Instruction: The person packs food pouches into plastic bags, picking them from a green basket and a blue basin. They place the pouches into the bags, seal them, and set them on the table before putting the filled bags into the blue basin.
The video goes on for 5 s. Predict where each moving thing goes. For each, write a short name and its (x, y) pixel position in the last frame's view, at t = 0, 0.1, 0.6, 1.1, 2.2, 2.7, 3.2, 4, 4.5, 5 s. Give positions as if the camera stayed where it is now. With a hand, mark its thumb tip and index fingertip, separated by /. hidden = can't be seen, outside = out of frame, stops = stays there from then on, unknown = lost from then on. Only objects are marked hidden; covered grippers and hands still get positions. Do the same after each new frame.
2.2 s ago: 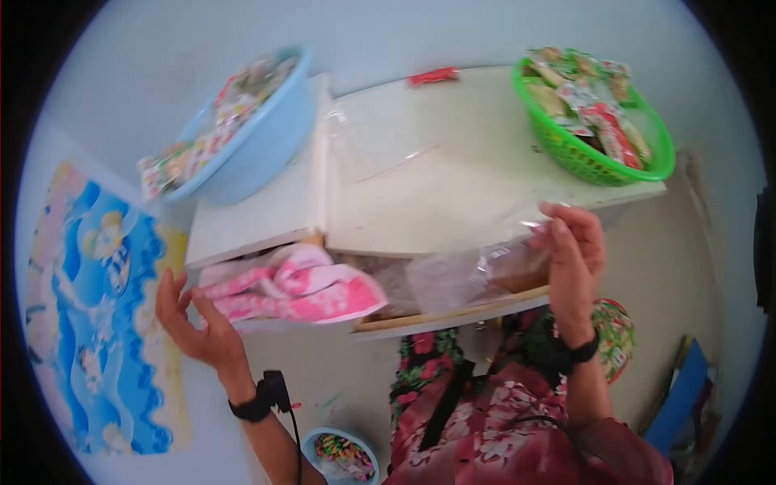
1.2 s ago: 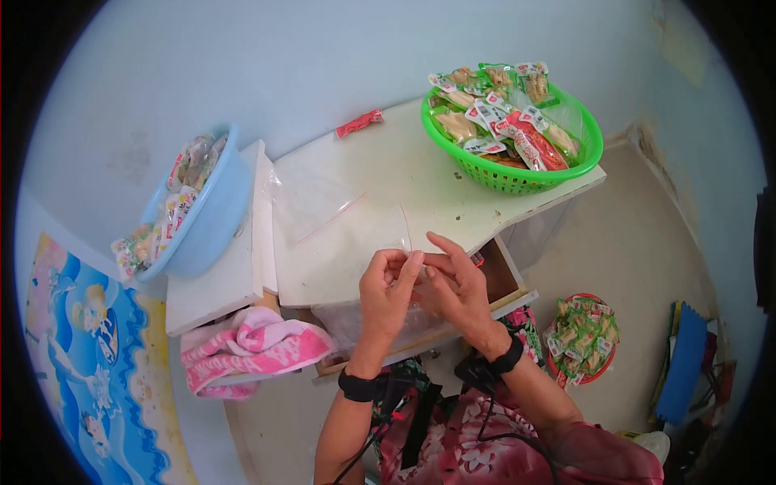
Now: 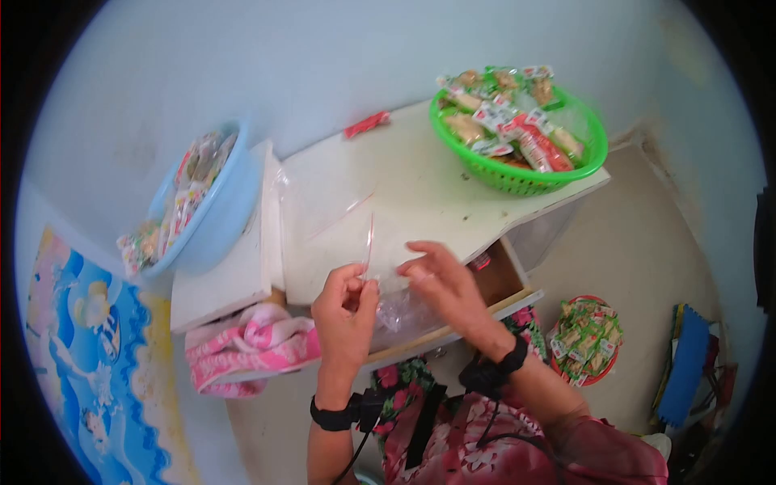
clear plastic zip bag: (370, 276) (372, 268) (353, 267) (351, 264) (356, 269) (373, 274) (376, 271) (343, 268) (376, 268) (374, 254)
green-edged food pouch: (560, 137) (560, 137) (560, 137) (556, 132) (457, 223) (437, 273) (421, 274) (424, 245) (427, 251) (364, 258)
left hand: (366, 285)/(364, 274) (372, 270)/(366, 254) (381, 264)/(378, 255) (378, 263)/(375, 253) (382, 257)/(382, 255) (380, 250)/(381, 249) (388, 255)/(390, 254) (364, 240)/(366, 245) (405, 256)/(405, 255) (414, 231)/(410, 228)
right hand: (407, 277)/(406, 257) (396, 282)/(399, 252) (536, 165)/(534, 154) (537, 137)/(551, 122) (478, 228)/(459, 217) (461, 292)/(447, 275) (442, 297)/(431, 277) (453, 240)/(446, 236) (454, 245)/(447, 250) (414, 256)/(404, 248)

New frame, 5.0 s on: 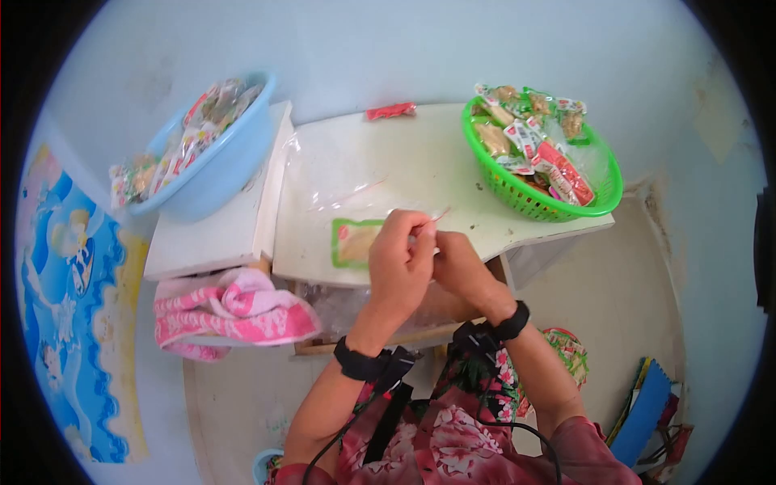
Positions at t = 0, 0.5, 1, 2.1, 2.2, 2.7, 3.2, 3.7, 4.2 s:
clear plastic zip bag: (382, 242) (365, 244) (363, 246) (366, 246) (366, 245) (368, 244) (380, 253) (393, 249) (413, 243)
green-edged food pouch: (363, 244) (348, 249) (346, 247) (348, 247) (348, 247) (346, 250) (356, 256) (360, 261) hidden
green-edged food pouch: (497, 143) (497, 143) (497, 143) (501, 154) (502, 151) (497, 214) (453, 253) (407, 239) (400, 229)
left hand: (428, 228)/(425, 225) (395, 233)/(394, 236) (395, 239)/(393, 240) (398, 240)/(396, 242) (398, 240)/(396, 243) (401, 240)/(399, 237) (427, 248)/(429, 237) (459, 255)/(464, 238) (393, 255)/(377, 226)
right hand: (417, 253)/(408, 242) (498, 159)/(495, 158) (517, 171)/(492, 139) (516, 171)/(496, 156) (511, 150)/(503, 140) (533, 202)/(520, 198) (481, 241)/(471, 239) (447, 243)/(437, 236) (427, 239)/(437, 192)

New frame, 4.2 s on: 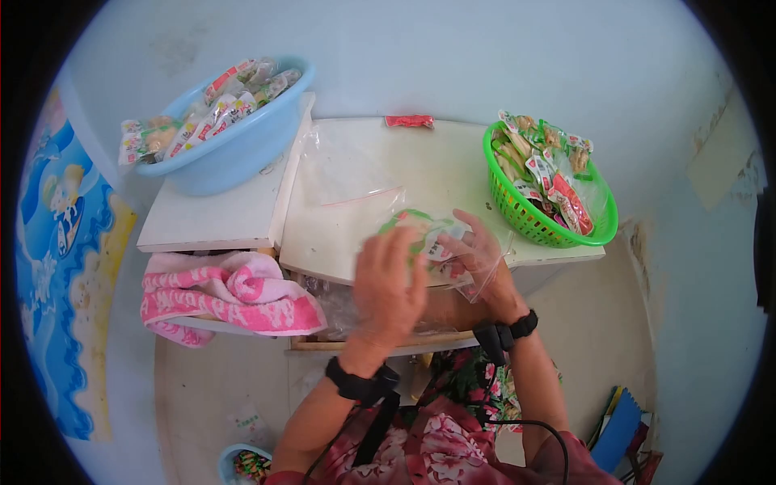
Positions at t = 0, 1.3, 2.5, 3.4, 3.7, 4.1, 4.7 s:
clear plastic zip bag: (434, 250) (430, 253) (426, 260) (424, 255) (408, 247) (408, 252) (411, 242)
green-edged food pouch: hidden (412, 270) (418, 274) (413, 269) (417, 272) (397, 265) (411, 267)
green-edged food pouch: (424, 235) (405, 232) (412, 232) (416, 230) (399, 225) (394, 226) (390, 223)
left hand: (419, 259)/(409, 229) (410, 245)/(390, 211) (408, 263)/(403, 236) (403, 263)/(402, 225) (401, 269)/(431, 232) (374, 246)/(367, 201) (399, 264)/(398, 232)
right hand: (445, 248)/(458, 206) (426, 267)/(430, 213) (457, 269)/(441, 246) (465, 254)/(454, 235) (444, 246)/(431, 227) (448, 242)/(437, 227) (482, 250)/(471, 239)

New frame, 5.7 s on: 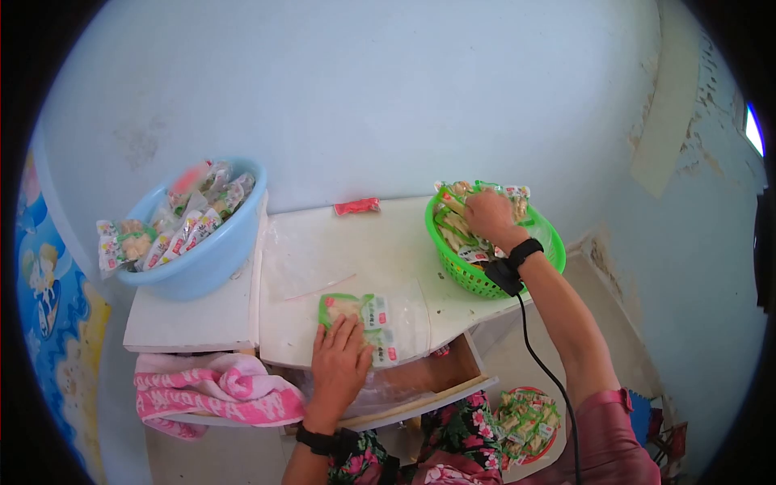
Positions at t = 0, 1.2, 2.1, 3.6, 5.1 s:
clear plastic zip bag: (372, 325) (372, 325) (377, 334) (364, 343) (366, 337)
green-edged food pouch: (475, 213) (450, 351) (437, 333) (361, 341) (358, 338)
left hand: (370, 349)/(360, 325) (414, 352)/(412, 337) (426, 330)/(422, 328) (358, 372)/(342, 333) (344, 370)/(335, 333)
right hand: (468, 210)/(476, 211) (472, 358)/(465, 343) (452, 328)/(444, 331) (387, 340)/(389, 342) (465, 231)/(466, 206)

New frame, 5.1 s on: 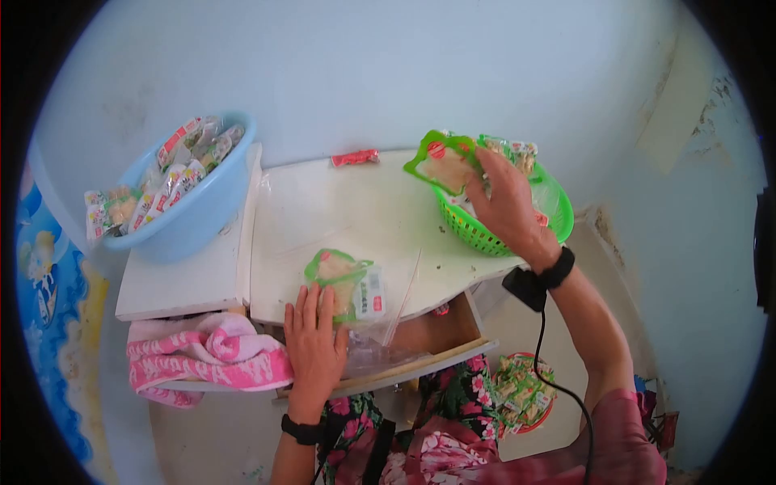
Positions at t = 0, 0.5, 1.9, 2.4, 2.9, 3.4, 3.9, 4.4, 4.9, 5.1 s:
clear plastic zip bag: (360, 295) (360, 295) (360, 295) (360, 295) (360, 294) (374, 295) (383, 291) (386, 296) (380, 294) (380, 292)
green-edged food pouch: (348, 295) (348, 295) (348, 295) (348, 295) (351, 295) (335, 307) (356, 317) (372, 324) (359, 312) (358, 309)
green-edged food pouch: (446, 162) (409, 245) (441, 319) (464, 325) (444, 314) (371, 286) (365, 285) (362, 287) (361, 279) (362, 279)
green-edged food pouch: (439, 169) (397, 248) (403, 254) stops
left hand: (336, 329)/(327, 288) (332, 330)/(329, 290) (418, 322)/(400, 283) (411, 337)/(394, 304) (401, 324)/(404, 320) (423, 317)/(424, 313) (361, 326)/(342, 274) (361, 340)/(338, 281) (350, 326)/(336, 290) (347, 323)/(340, 297)
right hand: (469, 179)/(470, 152) (428, 263)/(420, 246) (476, 311)/(463, 313) (486, 327)/(478, 324) (462, 313)/(453, 309) (394, 291)/(388, 290) (400, 305)/(391, 253) (397, 311)/(392, 263) (389, 305)/(398, 271) (400, 293)/(409, 273)

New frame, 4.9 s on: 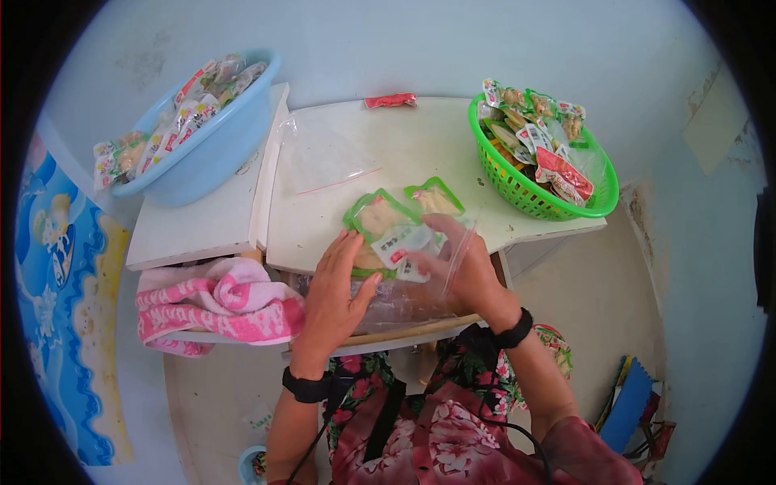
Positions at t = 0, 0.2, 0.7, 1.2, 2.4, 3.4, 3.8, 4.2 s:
green-edged food pouch: (384, 263) (383, 259) (390, 267) (399, 263) stops
green-edged food pouch: (389, 227) (390, 226) (395, 230) (401, 220) stops
green-edged food pouch: (436, 202) (436, 202) (436, 202) (436, 202) (436, 202) (446, 237) (441, 232) (502, 247)
left hand: (372, 278)/(360, 236) (370, 274)/(364, 245) (377, 251)/(373, 209) (389, 242)/(373, 201) (376, 250)/(379, 227) stops
right hand: (418, 258)/(431, 221) (431, 246)/(443, 225) (429, 253)/(435, 214) (428, 257)/(438, 203) (484, 242)/(480, 236) (473, 263)/(474, 225) (460, 274)/(456, 234) (523, 253)/(533, 240)

